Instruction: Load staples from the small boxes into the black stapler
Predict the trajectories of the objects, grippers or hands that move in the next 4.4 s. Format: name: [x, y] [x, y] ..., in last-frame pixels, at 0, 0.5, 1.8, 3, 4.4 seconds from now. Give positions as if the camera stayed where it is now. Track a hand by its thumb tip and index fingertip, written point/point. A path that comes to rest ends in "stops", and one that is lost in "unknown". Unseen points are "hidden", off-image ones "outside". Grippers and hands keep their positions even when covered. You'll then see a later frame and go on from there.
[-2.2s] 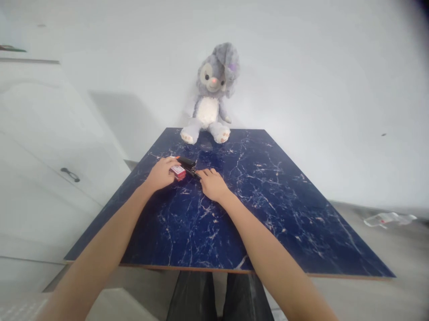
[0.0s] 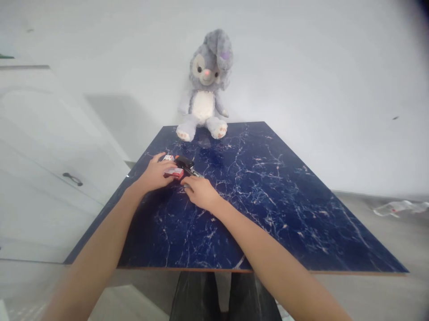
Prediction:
red and white staple box: [175, 173] [183, 167] stops
left hand: [173, 176]/[178, 169] [183, 174]/[183, 161] [180, 161]/[174, 160] [176, 159]/[178, 160] [175, 160]/[175, 161]
right hand: [187, 188]/[181, 185] [194, 171]/[193, 165] [189, 175]/[193, 166] [190, 177]/[184, 166] [190, 171]/[188, 172]

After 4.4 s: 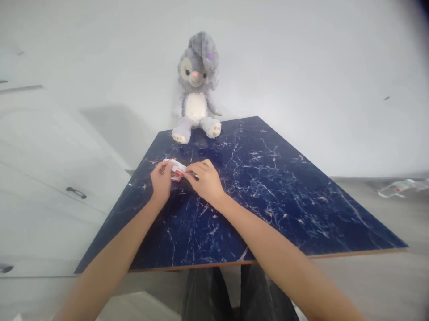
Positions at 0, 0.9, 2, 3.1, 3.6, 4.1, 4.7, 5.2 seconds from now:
red and white staple box: [178, 168] [178, 168] [184, 171] [174, 181] stops
left hand: [172, 165]/[173, 165] [172, 167]/[173, 164] [183, 169]/[184, 163] [177, 170]/[176, 161] [180, 174]/[178, 161] [183, 175]/[180, 163] [178, 178]/[175, 171] [173, 172]/[174, 166]
right hand: [187, 173]/[186, 175] [197, 166]/[197, 163] [193, 170]/[188, 162] [200, 182]/[197, 180] [195, 184]/[193, 178] [192, 177]/[194, 177] [194, 176]/[195, 174] [197, 176]/[194, 172]

